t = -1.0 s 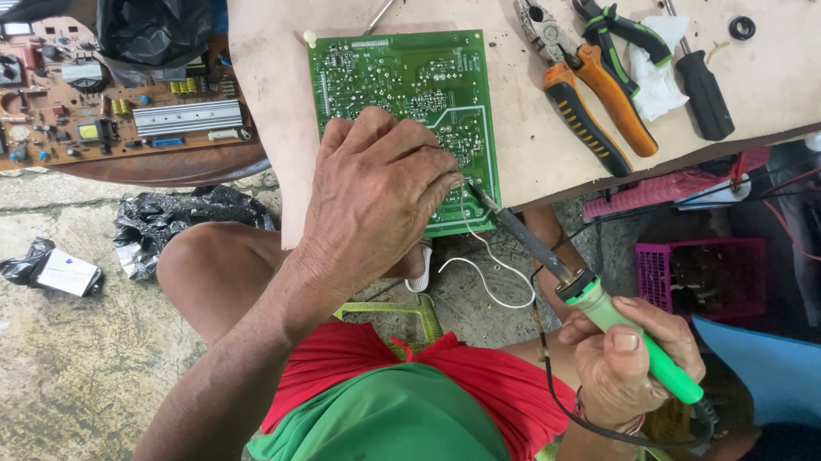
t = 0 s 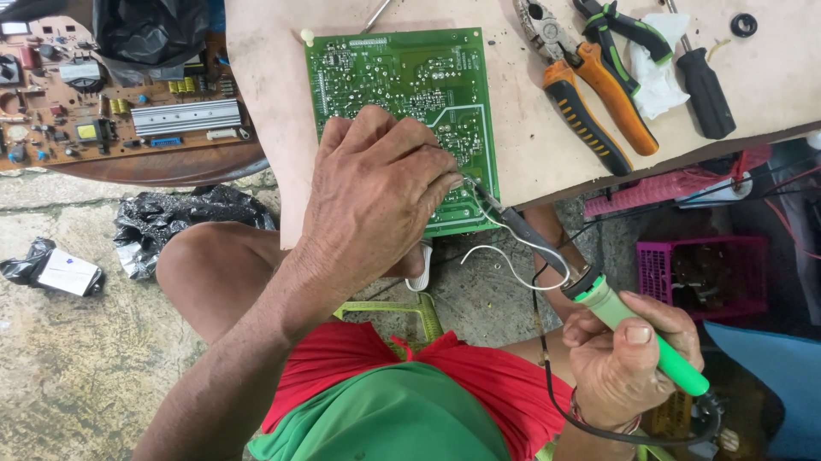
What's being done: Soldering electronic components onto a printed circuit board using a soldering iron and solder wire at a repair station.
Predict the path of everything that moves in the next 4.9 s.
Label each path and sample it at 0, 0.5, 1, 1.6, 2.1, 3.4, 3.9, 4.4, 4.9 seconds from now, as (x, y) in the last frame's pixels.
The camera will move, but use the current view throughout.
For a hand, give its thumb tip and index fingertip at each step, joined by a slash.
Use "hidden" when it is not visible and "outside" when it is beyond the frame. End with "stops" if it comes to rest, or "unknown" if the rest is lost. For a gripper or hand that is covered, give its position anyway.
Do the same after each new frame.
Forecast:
solder wire: (554, 256) (582, 246) (598, 228) (597, 211) (603, 215) (520, 269) (483, 230) (387, 277) (317, 243)
left hand: (465, 181)/(453, 167) (465, 183)/(452, 174) (466, 181)/(454, 172) (467, 182)/(454, 172) (468, 182)/(454, 173) (470, 180)/(457, 172) (466, 180)/(454, 172) (462, 173)/(460, 161) (449, 163)/(446, 159)
right hand: (632, 319)/(625, 300) (632, 321)/(624, 299) (628, 321)/(621, 299) (625, 327)/(623, 303) (619, 329)/(618, 308) (618, 327)/(614, 307) (626, 328)/(621, 312) (622, 329)/(619, 304) (637, 342)/(634, 327)

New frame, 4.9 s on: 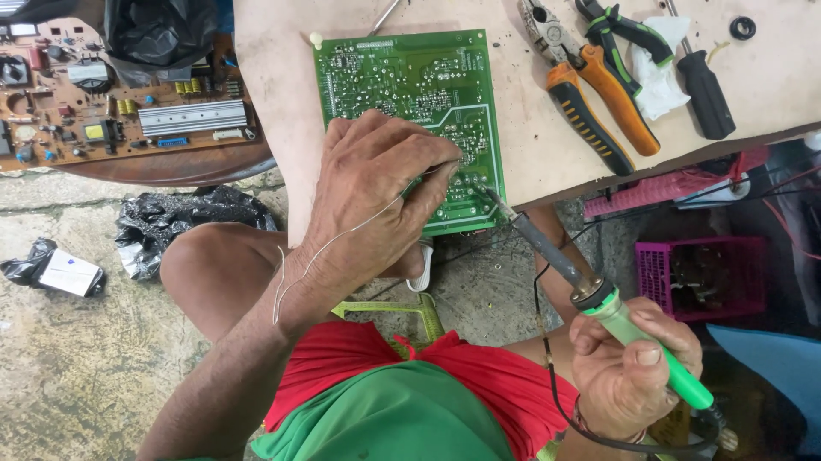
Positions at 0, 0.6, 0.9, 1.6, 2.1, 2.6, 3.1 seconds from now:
green-handled soldering iron: (595, 297) (663, 301) (665, 237) (640, 301) (610, 334) (617, 339) (594, 314)
solder wire: (327, 243) (333, 296) (351, 351) outside (414, 172) (416, 189) (417, 215)
left hand: (456, 166)/(453, 162) (466, 197)/(460, 192) (513, 274)/(511, 260) (531, 389)/(530, 375) (452, 173)/(446, 166) (450, 177)/(445, 171) (453, 178)/(446, 173)
right hand: (640, 342)/(637, 326) (643, 370)/(676, 358) (559, 330)/(645, 307) (594, 374)/(647, 371) (596, 378)/(623, 373) (602, 379)/(642, 376) (625, 365)/(647, 341)

